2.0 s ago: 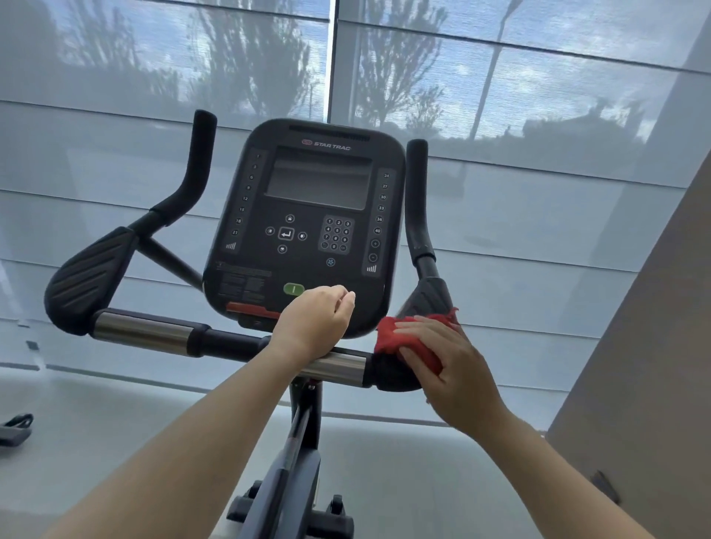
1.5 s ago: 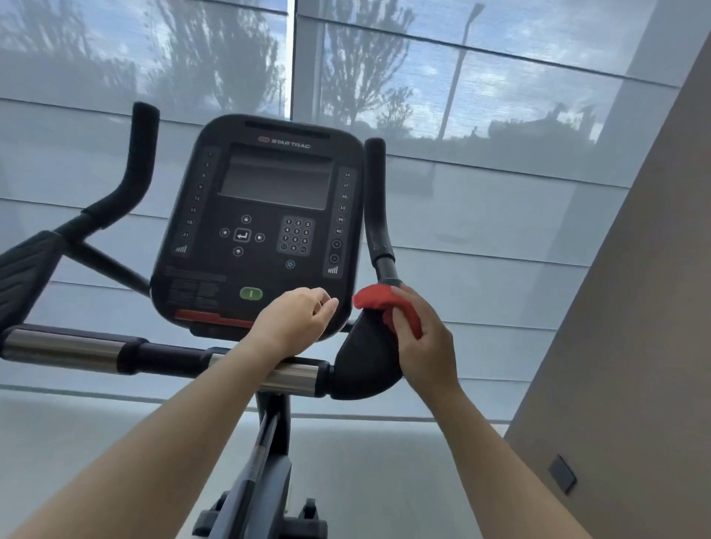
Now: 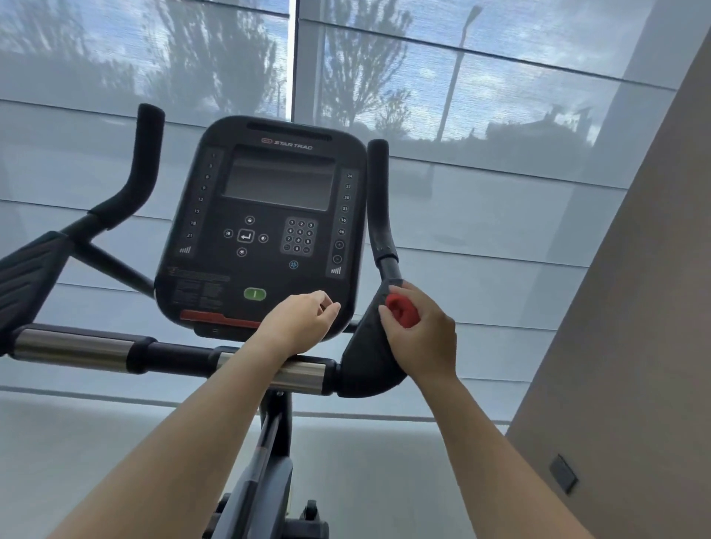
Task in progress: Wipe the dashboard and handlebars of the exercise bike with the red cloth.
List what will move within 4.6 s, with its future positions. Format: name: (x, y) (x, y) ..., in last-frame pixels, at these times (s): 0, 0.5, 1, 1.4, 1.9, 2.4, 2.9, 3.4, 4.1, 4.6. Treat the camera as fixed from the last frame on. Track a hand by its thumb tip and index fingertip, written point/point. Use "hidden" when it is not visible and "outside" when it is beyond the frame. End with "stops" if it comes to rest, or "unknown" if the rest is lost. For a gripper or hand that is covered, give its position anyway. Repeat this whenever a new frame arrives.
red cloth: (403, 310) (410, 339) (421, 316) (422, 309) (416, 240) (393, 227) (395, 235) (403, 159) (393, 185) (363, 147)
left hand: (336, 301)/(332, 307) (339, 303)/(333, 311) (338, 305)/(333, 312) (340, 288)/(338, 297) (349, 244)/(348, 252) (331, 255)/(329, 235) (338, 266)/(336, 242) (324, 244)/(326, 223) (329, 254)/(325, 225) (327, 253)/(328, 225)
right hand: (380, 308)/(387, 290) (390, 330)/(404, 310) (402, 305)/(403, 295) (405, 297)/(402, 287) (401, 232)/(400, 220) (383, 224)/(391, 202) (384, 232)/(389, 215) (393, 152)/(405, 137) (382, 185)/(389, 167) (352, 142)/(364, 142)

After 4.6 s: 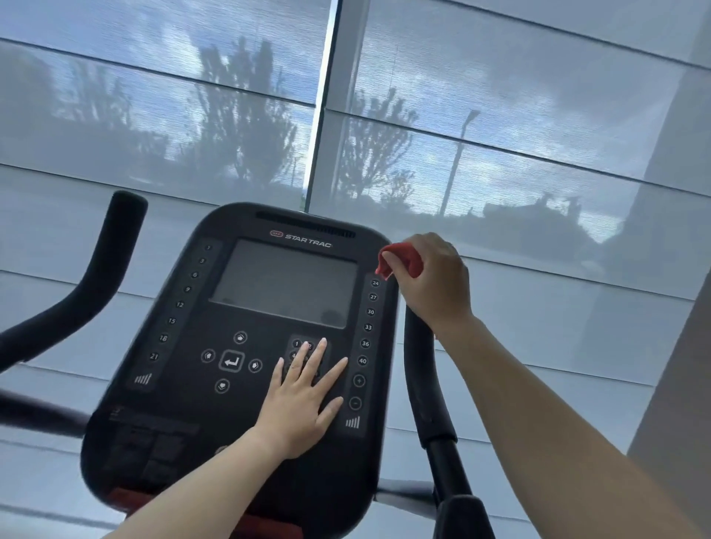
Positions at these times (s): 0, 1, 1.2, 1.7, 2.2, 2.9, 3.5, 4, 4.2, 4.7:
red cloth: (402, 260) (415, 364) (424, 393) (424, 410) (534, 439) (458, 445) (441, 386) (434, 385) (445, 398) (462, 309)
right hand: (388, 254)/(402, 254) (416, 373)/(422, 329) (426, 395)/(430, 353) (425, 403)/(412, 381) (527, 419)/(516, 393) (425, 442)/(433, 428) (413, 390)/(427, 353) (412, 390)/(426, 352) (421, 402)/(427, 367) (437, 307)/(447, 284)

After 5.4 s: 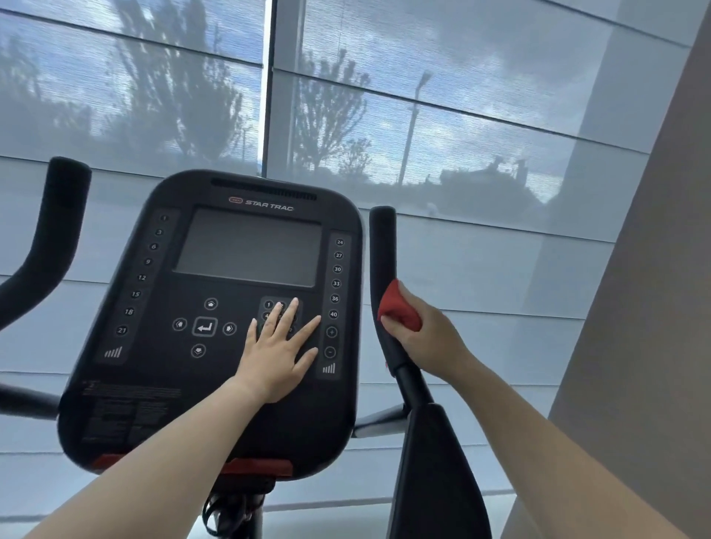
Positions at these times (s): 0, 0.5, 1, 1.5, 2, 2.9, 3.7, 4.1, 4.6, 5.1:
red cloth: (398, 308) (489, 408) (475, 469) (466, 414) (420, 480) (471, 469) (396, 353) (351, 271) (372, 249) (380, 299)
left hand: (313, 345)/(317, 312) (316, 346)/(318, 312) (318, 351)/(319, 316) (318, 352)/(320, 318) (318, 351)/(320, 318) (507, 466)/(480, 409) (420, 355)/(421, 341) (371, 255)/(365, 249) (390, 240)/(381, 223) (397, 289)/(377, 264)
right hand: (380, 318)/(391, 281) (470, 404)/(457, 360) (439, 464)/(443, 420) (435, 417)/(428, 376) (382, 495)/(373, 446) outside/(555, 484) (494, 349)/(477, 330) (425, 210)/(413, 204) (443, 303)/(424, 292) (446, 384)/(429, 356)

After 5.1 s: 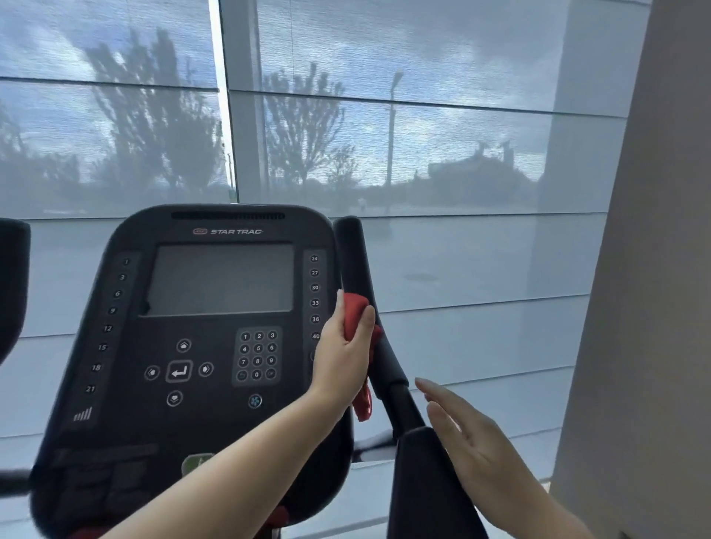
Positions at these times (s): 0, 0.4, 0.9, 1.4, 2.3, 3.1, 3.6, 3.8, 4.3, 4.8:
red cloth: (355, 318) (364, 350) (365, 354) (362, 349) (361, 322) (338, 274) (350, 319) (352, 280) (372, 218) (381, 301)
left hand: (371, 305)/(348, 280) (381, 336)/(387, 344) (382, 338)/(387, 343) (382, 337)/(381, 337) (369, 321)/(355, 299) (341, 267)/(346, 268) (357, 309)/(362, 311) (363, 278)/(359, 267) (383, 240)/(369, 192) (407, 326)/(402, 312)
right hand: (431, 408)/(411, 376) (425, 413)/(412, 384) (427, 473)/(438, 418) (421, 469)/(439, 421) (402, 445)/(432, 405) (405, 466)/(434, 417) (408, 461)/(429, 413) stops

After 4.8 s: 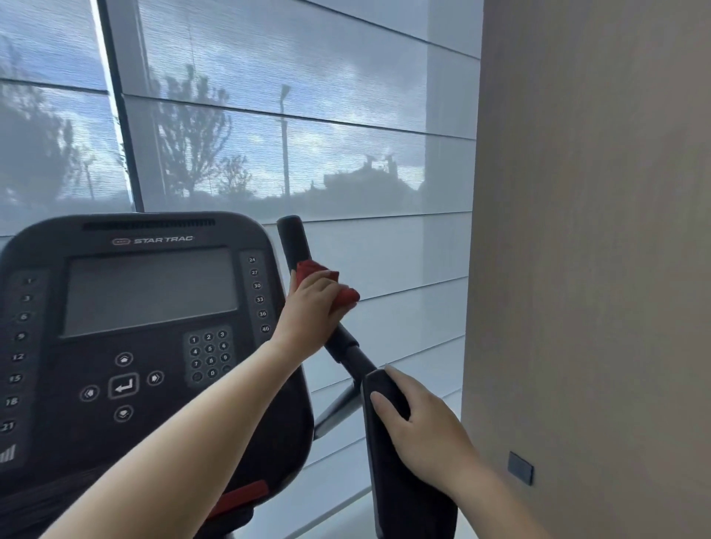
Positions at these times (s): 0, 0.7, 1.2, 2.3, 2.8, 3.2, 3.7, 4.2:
red cloth: (325, 286) (377, 344) (358, 358) (377, 418) (398, 447) (479, 420) (417, 399) (406, 384)
left hand: (351, 301)/(344, 292) (397, 352)/(400, 348) (313, 323)/(322, 311) (307, 377)/(303, 373) (346, 427)/(337, 425) (464, 320)/(448, 309) (383, 301)/(374, 297) (314, 329)/(309, 321)
right hand: (375, 388)/(381, 355) (444, 350)/(437, 337) (392, 303)/(384, 293) (372, 416)/(359, 380) (402, 445)/(380, 406) (495, 424)/(477, 400) (416, 389)/(401, 362) (385, 379)/(386, 358)

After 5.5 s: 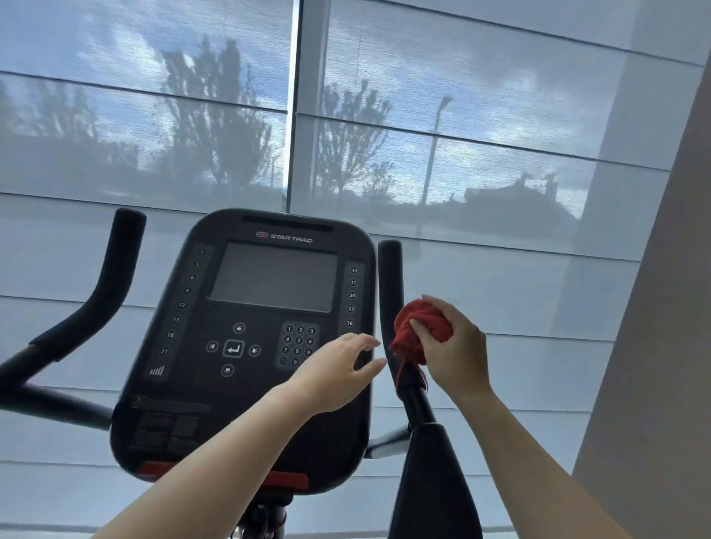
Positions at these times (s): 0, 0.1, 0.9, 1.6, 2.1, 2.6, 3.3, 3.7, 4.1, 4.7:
red cloth: (418, 329) (424, 343) (393, 324) (395, 337) (395, 336) (401, 338) (414, 277) (414, 221) (468, 217) (393, 327)
left hand: (383, 355)/(380, 338) (387, 360)/(384, 342) (359, 370)/(354, 349) (397, 398)/(391, 392) (397, 387)/(395, 387) (374, 353)/(372, 360) (367, 278)/(366, 284) (365, 219)/(361, 223) (357, 274)/(356, 275) (354, 342)/(353, 336)
right hand: (411, 321)/(417, 299) (416, 341)/(420, 315) (387, 324)/(405, 286) (397, 336)/(407, 299) (397, 335)/(407, 298) (401, 341)/(408, 308) (405, 284)/(414, 256) (402, 224)/(418, 193) (456, 213)/(481, 183) (391, 331)/(404, 291)

